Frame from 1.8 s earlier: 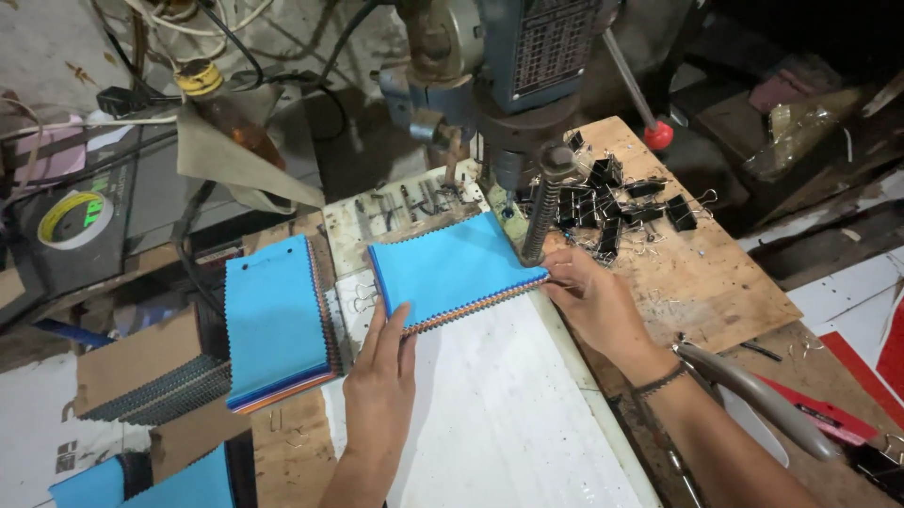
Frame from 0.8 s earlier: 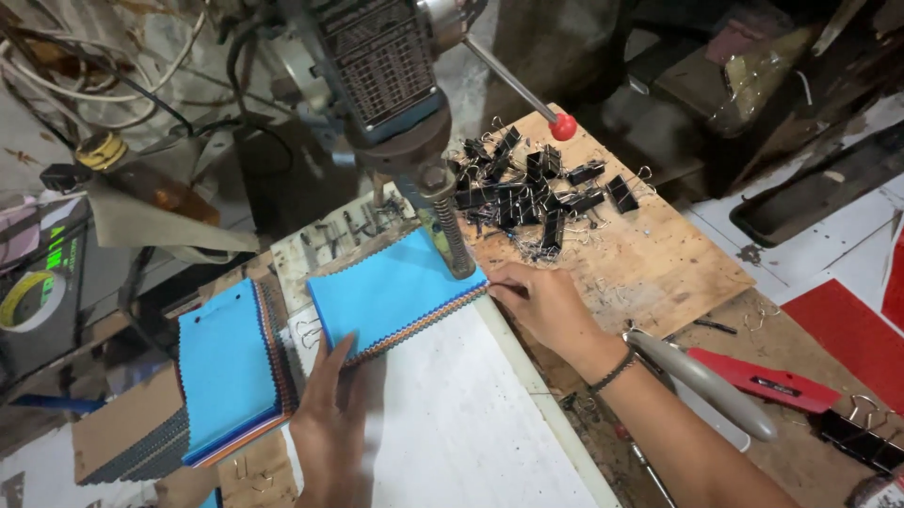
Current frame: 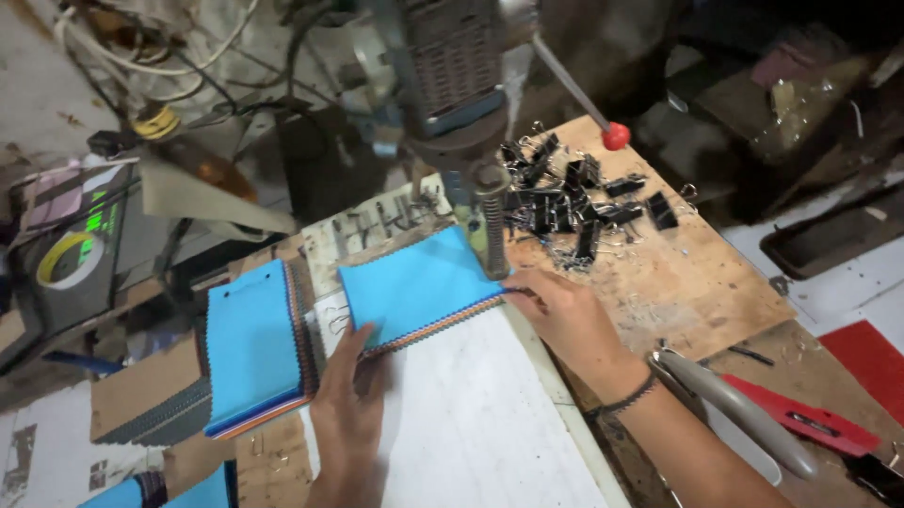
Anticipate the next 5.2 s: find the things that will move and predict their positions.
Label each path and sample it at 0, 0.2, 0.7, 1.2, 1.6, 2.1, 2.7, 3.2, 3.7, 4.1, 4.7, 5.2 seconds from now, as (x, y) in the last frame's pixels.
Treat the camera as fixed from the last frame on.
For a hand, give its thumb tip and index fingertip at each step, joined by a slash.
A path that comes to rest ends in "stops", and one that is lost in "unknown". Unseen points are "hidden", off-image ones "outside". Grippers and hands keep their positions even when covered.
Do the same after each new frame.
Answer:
drill press lever with red knob: (576, 89) (576, 89) (576, 89) (576, 89) (576, 89) (597, 85) (622, 79) (589, 89) (578, 90) (574, 89) (566, 90) (564, 89)
left hand: (378, 367)/(367, 329) (382, 365)/(366, 332) (400, 363)/(380, 335) (492, 314)/(462, 251) (490, 311)/(461, 252) (489, 312)/(465, 263) stops
right hand: (510, 303)/(510, 286) (508, 305)/(506, 285) (507, 309)/(514, 289) (514, 309)/(506, 289) (569, 284)/(570, 265) unknown

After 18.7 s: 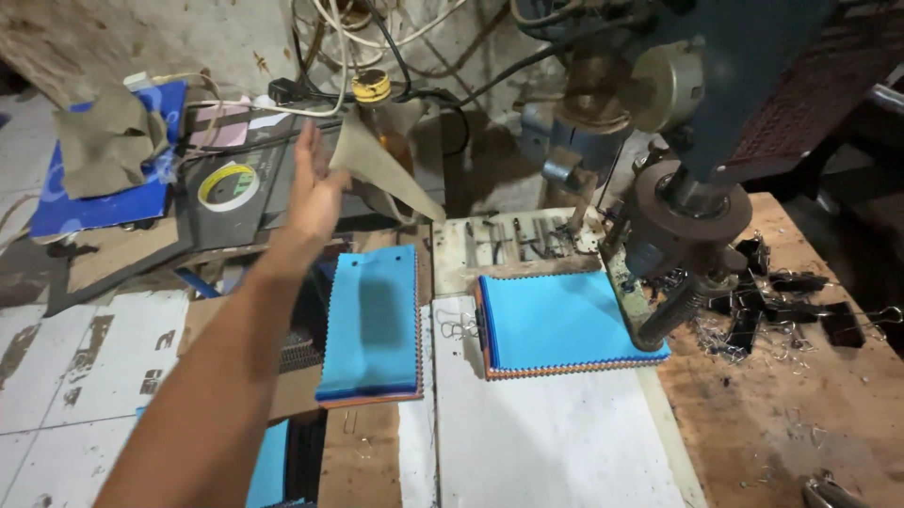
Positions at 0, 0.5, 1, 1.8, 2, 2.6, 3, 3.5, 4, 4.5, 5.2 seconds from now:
yellow-capped bottle wrapped in cloth: (381, 148) (397, 156) (495, 260) (523, 263) (524, 262) (527, 264) stops
left hand: (352, 176)/(308, 118) (421, 163)/(376, 139) (470, 267)/(491, 248) (500, 268)/(532, 247) (504, 264)/(533, 249) (500, 271)/(533, 248) (500, 273)/(533, 246) (508, 272)/(535, 249) stops

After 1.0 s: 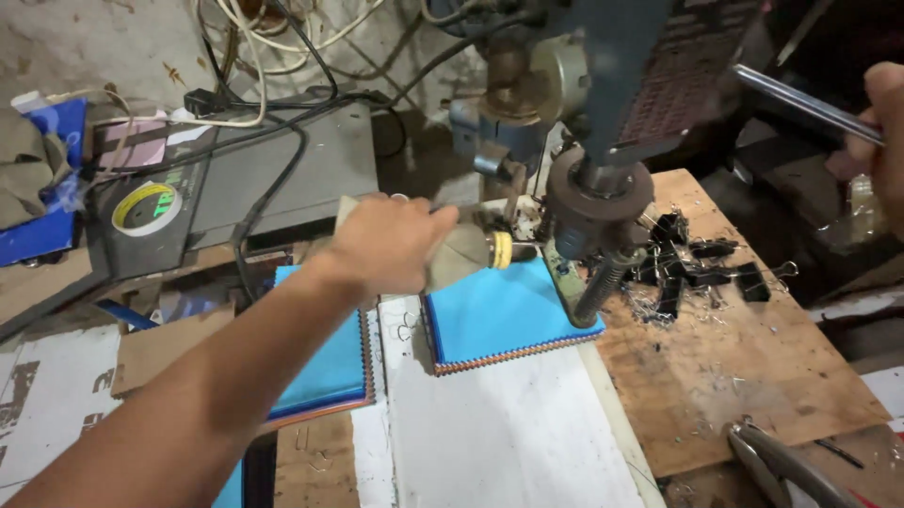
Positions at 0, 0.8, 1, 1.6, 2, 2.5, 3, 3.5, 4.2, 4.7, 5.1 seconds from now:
yellow-capped bottle wrapped in cloth: (431, 250) (461, 250) (462, 249) (464, 251) (465, 251) (462, 250) (463, 248) (464, 248) (466, 248) (458, 246) (333, 169)
left hand: (408, 259)/(428, 238) (441, 257)/(471, 234) (444, 254)/(472, 236) (442, 261)/(472, 235) (442, 263)/(472, 233) (449, 261)/(473, 236) (448, 261)/(472, 235) (450, 258)/(471, 235) (452, 258)/(476, 234) (428, 251)/(467, 237) (357, 186)/(323, 140)
right hand: (885, 66)/(866, 150) (876, 72)/(855, 165) (875, 68)/(865, 171) (875, 71)/(858, 160) (877, 72)/(863, 168) (872, 74)/(840, 162) (873, 76)/(841, 167) (871, 75)/(841, 173) (871, 76)/(842, 172) (876, 75)/(838, 166) (872, 77)/(849, 169)

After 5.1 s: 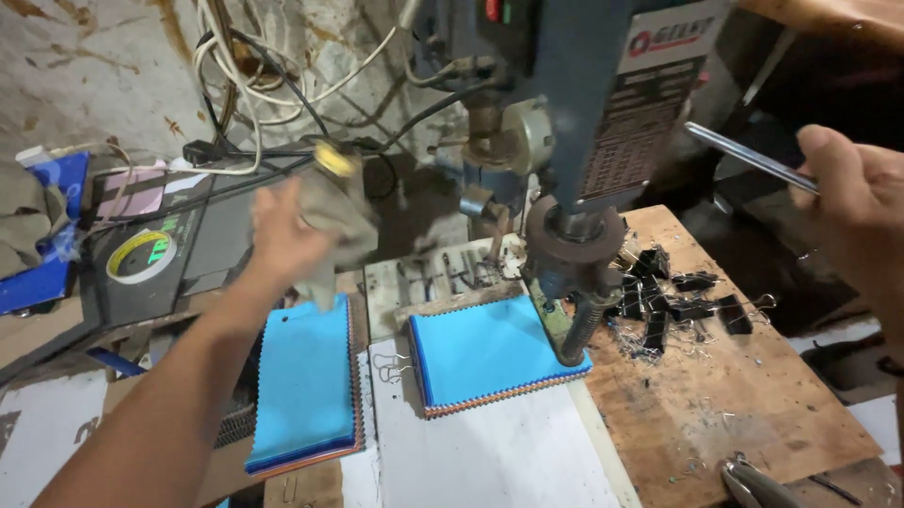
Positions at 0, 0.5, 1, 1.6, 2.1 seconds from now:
yellow-capped bottle wrapped in cloth: (325, 219) (277, 200) (283, 208) stops
left hand: (349, 231)/(316, 188) (309, 200)/(263, 178) (301, 219)/(219, 186) (725, 319)/(807, 261) (769, 227)/(789, 156)

